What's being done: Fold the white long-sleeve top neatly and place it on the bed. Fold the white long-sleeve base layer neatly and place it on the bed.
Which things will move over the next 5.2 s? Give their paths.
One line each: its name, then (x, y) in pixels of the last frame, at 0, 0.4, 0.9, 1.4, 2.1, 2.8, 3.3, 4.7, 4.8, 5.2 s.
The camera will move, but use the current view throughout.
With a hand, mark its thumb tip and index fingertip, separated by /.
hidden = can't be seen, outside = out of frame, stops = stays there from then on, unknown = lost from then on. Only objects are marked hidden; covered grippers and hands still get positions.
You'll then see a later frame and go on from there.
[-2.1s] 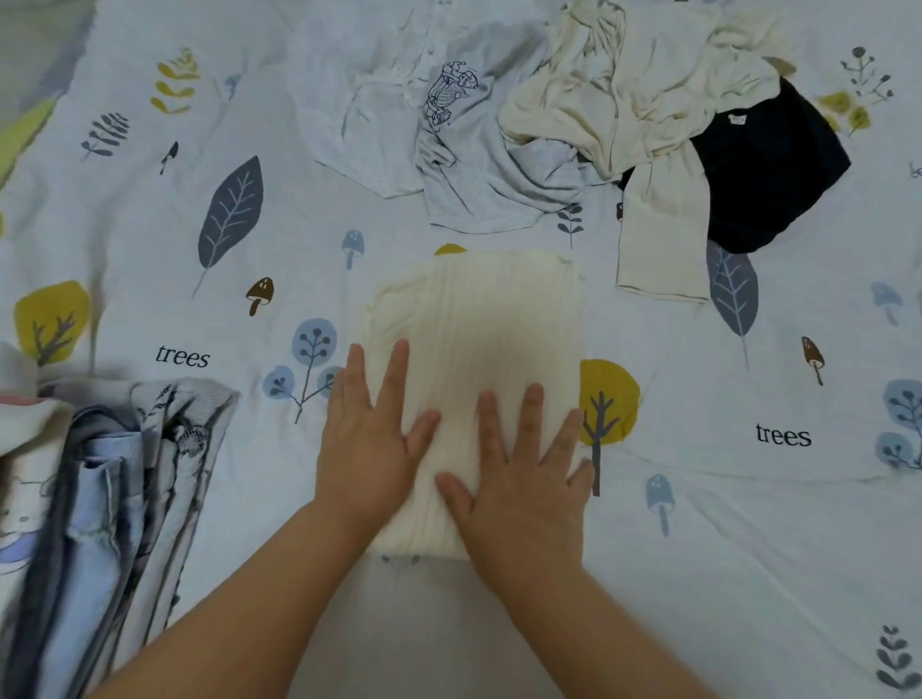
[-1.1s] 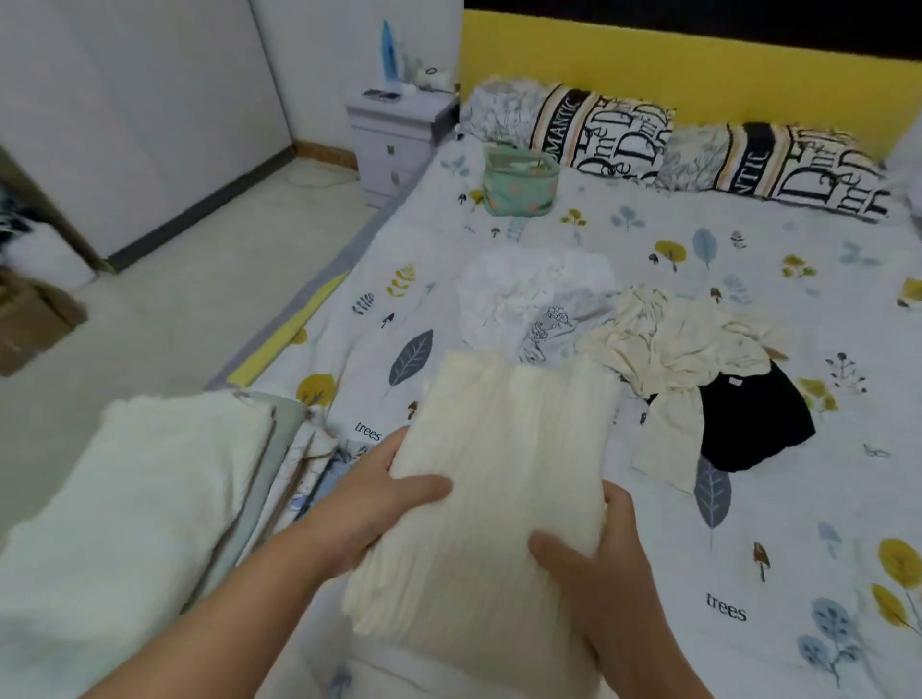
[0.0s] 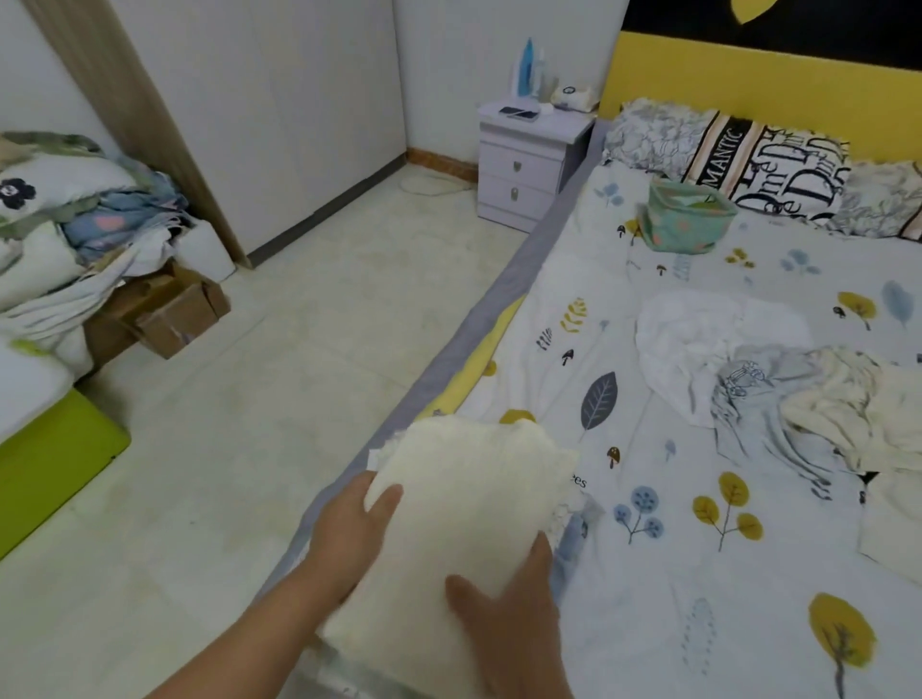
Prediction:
white ribbed long-sleeve top: (454, 540) (449, 510) (457, 503) outside stops
cream base layer with dotted lining: (872, 425) (872, 425) (872, 425) (872, 425) (872, 425) (872, 425) (879, 420) outside outside outside
left hand: (392, 482)/(389, 479) (425, 482)/(418, 434) (446, 526)/(450, 496) (463, 538)/(471, 510) outside outside (844, 455)/(854, 431) outside unknown
right hand: (450, 572)/(533, 516) (430, 558)/(540, 514) (419, 621)/(473, 567) (485, 632)/(489, 580) outside outside (901, 485)/(905, 439) outside outside unknown

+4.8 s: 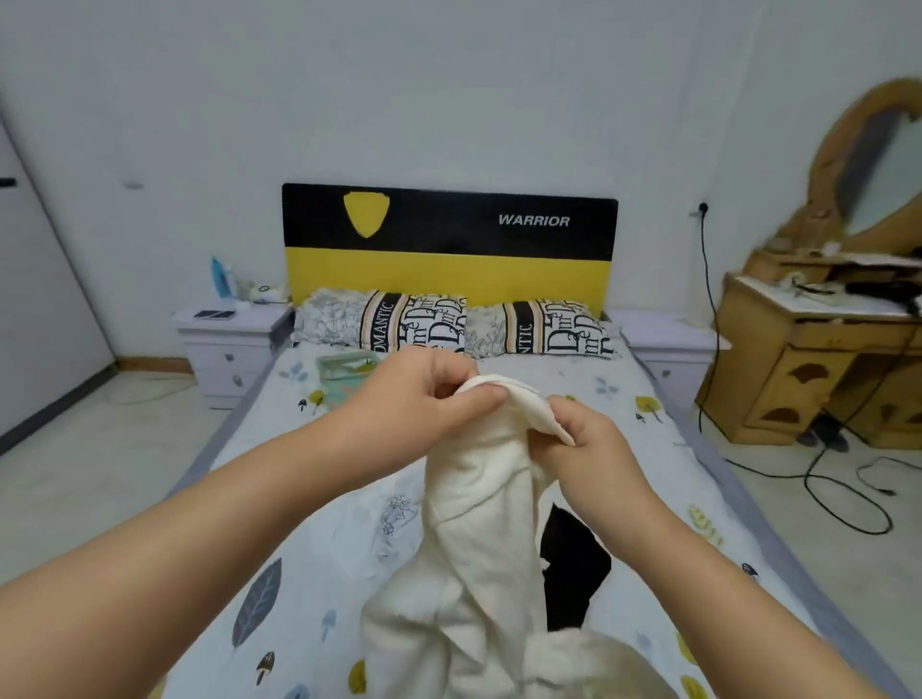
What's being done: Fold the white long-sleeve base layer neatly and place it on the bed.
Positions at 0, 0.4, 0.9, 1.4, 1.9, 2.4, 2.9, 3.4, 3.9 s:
cream base layer with dotted lining: (483, 569) (480, 563) (361, 631) (388, 626) (506, 616) (429, 686) outside outside outside
left hand: (505, 385)/(476, 429) (483, 526)/(516, 465) (381, 401)/(363, 484) (240, 183)/(53, 294) (57, 359)/(128, 367) (0, 317)/(50, 300) (82, 341)/(84, 399) (3, 330)/(39, 384) outside/(32, 548)
right hand: (533, 444)/(524, 443) (561, 384)/(530, 354) (710, 597)/(773, 611) (598, 518)/(628, 521) outside (906, 618)/outside (844, 663)/(840, 653) (832, 603)/(794, 584) (917, 591)/(864, 596)

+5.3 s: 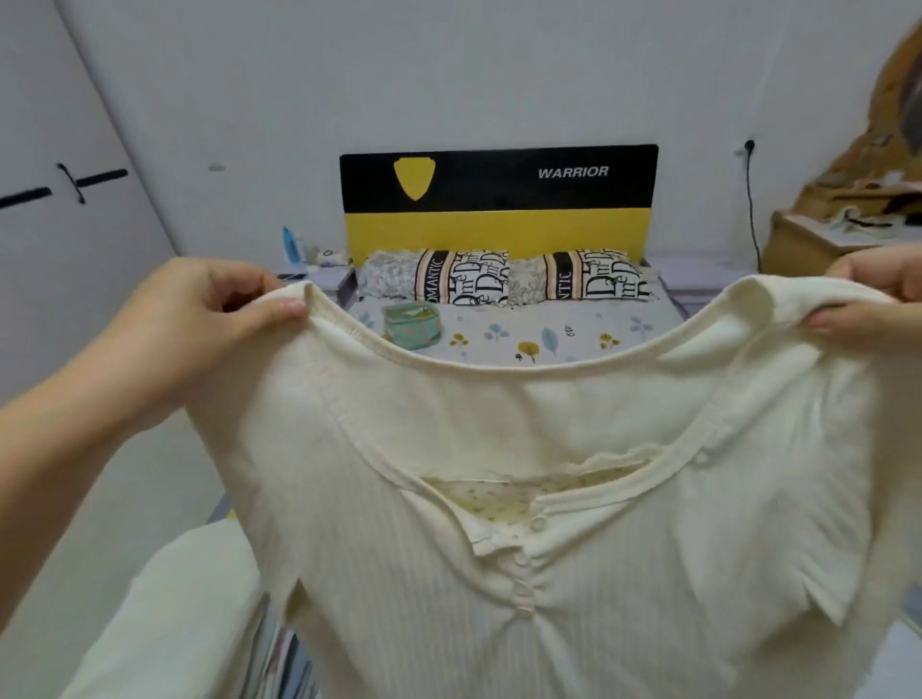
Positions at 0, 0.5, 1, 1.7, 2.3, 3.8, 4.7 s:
cream base layer with dotted lining: (526, 548) (499, 615) (499, 603) (497, 597) (490, 602) (520, 608) (503, 603)
left hand: (308, 292)/(305, 318) (415, 493)/(403, 505) (446, 504)/(441, 505) (432, 494)/(412, 473) (417, 534)/(417, 521) (444, 543)/(453, 521) (412, 492)/(412, 489)
right hand: (754, 300)/(807, 333) (604, 514)/(607, 523) (577, 522)/(574, 526) (562, 484)/(580, 465) (519, 555)/(524, 543) (494, 616)/(525, 602) (563, 679)/(541, 668)

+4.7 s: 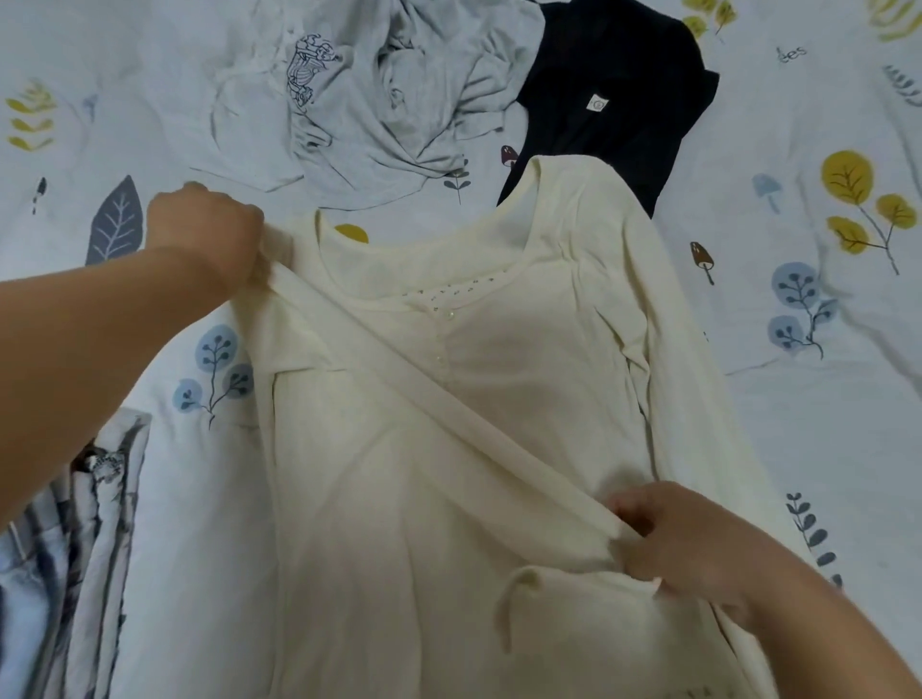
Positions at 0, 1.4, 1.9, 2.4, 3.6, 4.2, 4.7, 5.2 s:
cream base layer with dotted lining: (475, 440) (494, 456) (543, 489) (478, 469) (476, 457) (454, 469) (460, 478) (444, 483)
left hand: (221, 244)/(224, 236) (550, 577)/(566, 518) (707, 500)/(717, 562) (422, 466)/(428, 491) (362, 579)/(355, 565) (304, 696)/(352, 626) outside/(325, 642) outside/(342, 661)
right hand: (627, 567)/(579, 562) (788, 587)/(764, 514) (818, 568)/(829, 580) (522, 624)/(512, 566) (578, 267)/(572, 261) (558, 491)/(537, 425) (783, 669)/(631, 551) (626, 609)/(585, 608)

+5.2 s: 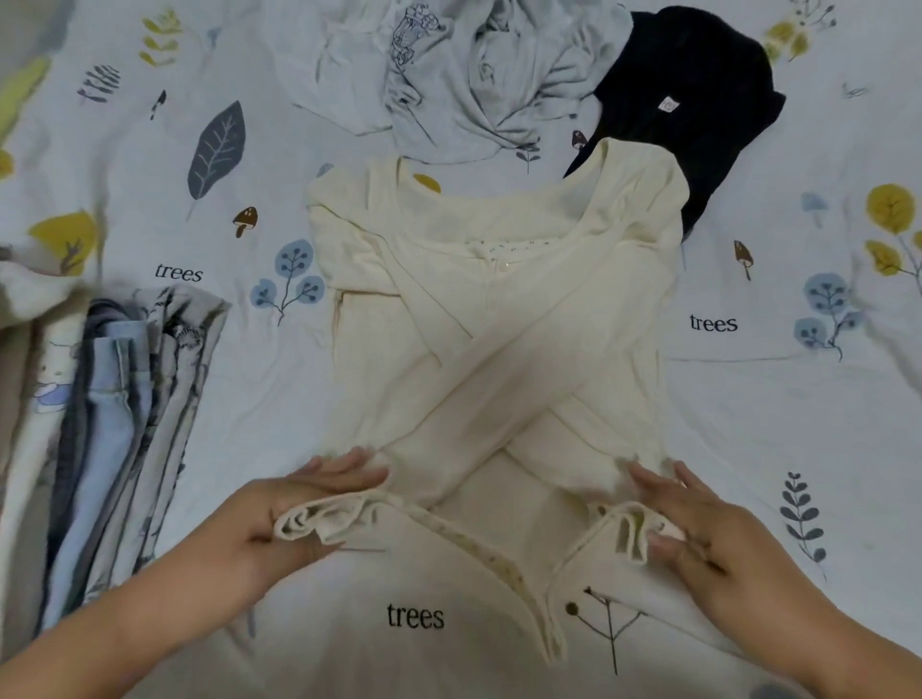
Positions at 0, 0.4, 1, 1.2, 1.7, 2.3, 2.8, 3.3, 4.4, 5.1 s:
cream base layer with dotted lining: (497, 375) (502, 260) (501, 256) (500, 258) (497, 338) (492, 399) (481, 407) (487, 405) (367, 405) (359, 417)
left hand: (373, 524)/(397, 488) (348, 220)/(385, 211) (361, 214)/(333, 180) (347, 230)/(302, 202) (328, 346)/(327, 326) (305, 338)/(307, 373) (421, 375)/(395, 346) (434, 429)/(429, 376) (318, 373)/(292, 327) (338, 399)/(270, 339)
right hand: (631, 520)/(597, 506) (659, 238)/(625, 226) (644, 232)/(657, 187) (644, 250)/(690, 225) (635, 352)/(644, 358) (673, 315)/(675, 348) (555, 408)/(562, 371) (641, 412)/(654, 392) (416, 406)/(436, 347) (431, 414)/(469, 354)

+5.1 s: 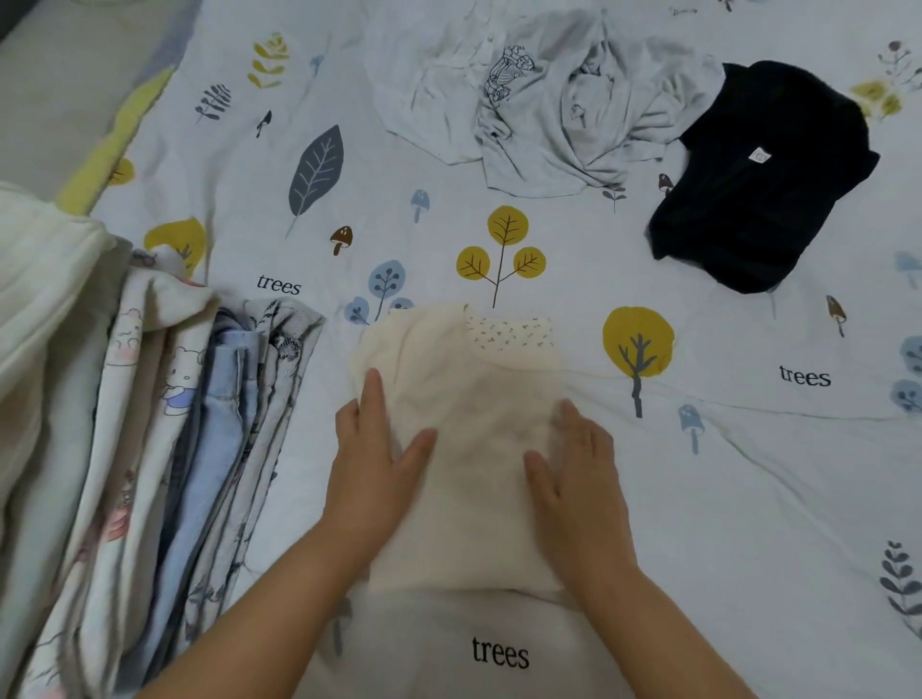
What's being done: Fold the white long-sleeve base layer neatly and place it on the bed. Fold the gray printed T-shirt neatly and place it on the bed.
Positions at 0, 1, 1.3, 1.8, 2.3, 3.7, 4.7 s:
cream base layer with dotted lining: (464, 447) hidden hidden hidden outside hidden hidden

